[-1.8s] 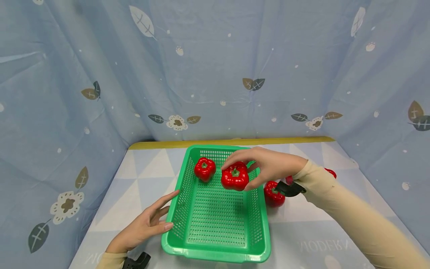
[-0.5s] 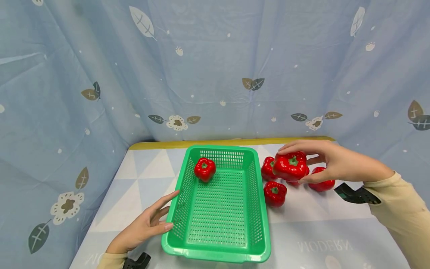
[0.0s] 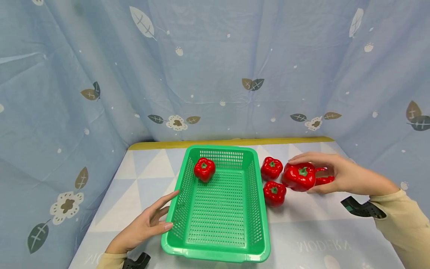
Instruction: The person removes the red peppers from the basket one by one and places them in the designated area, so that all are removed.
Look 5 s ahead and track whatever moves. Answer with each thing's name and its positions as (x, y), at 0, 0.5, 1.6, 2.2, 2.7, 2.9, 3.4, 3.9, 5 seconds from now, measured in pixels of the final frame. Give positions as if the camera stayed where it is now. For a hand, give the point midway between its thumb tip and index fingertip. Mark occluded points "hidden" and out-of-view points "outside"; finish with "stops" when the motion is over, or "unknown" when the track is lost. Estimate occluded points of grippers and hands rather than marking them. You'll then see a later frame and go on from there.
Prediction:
red bell pepper: (299, 176) (303, 183) (301, 197) (299, 200) stops
right hand: (298, 177) (301, 183) (299, 197) (298, 200) (297, 200) (297, 200) (298, 199) (298, 199) (299, 178)

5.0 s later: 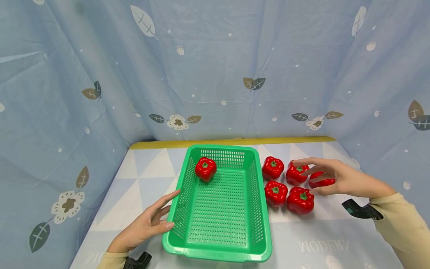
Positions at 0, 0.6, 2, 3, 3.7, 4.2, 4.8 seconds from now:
right hand: (301, 178) (279, 167) (224, 158) (209, 162) (202, 166) (200, 170) (199, 172)

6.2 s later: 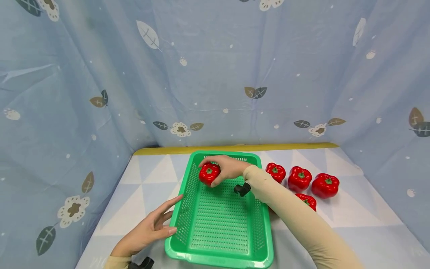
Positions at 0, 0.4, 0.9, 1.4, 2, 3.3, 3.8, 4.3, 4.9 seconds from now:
red bell pepper: (210, 174) (215, 174) (225, 174) (235, 173) (253, 171) (305, 177) (325, 183) (335, 193) (340, 208)
right hand: (203, 176) (208, 177) (218, 179) (229, 179) (247, 175) (299, 179) (318, 184) (331, 192) (335, 206)

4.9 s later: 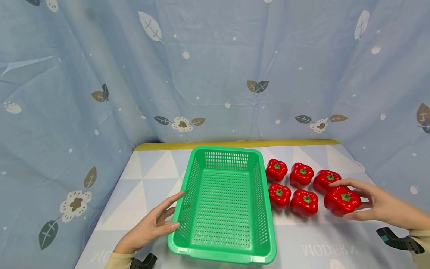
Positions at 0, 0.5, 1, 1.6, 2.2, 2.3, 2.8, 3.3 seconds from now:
red bell pepper: (342, 202) (337, 208) (334, 211) stops
right hand: (337, 200) (333, 207) (330, 210) stops

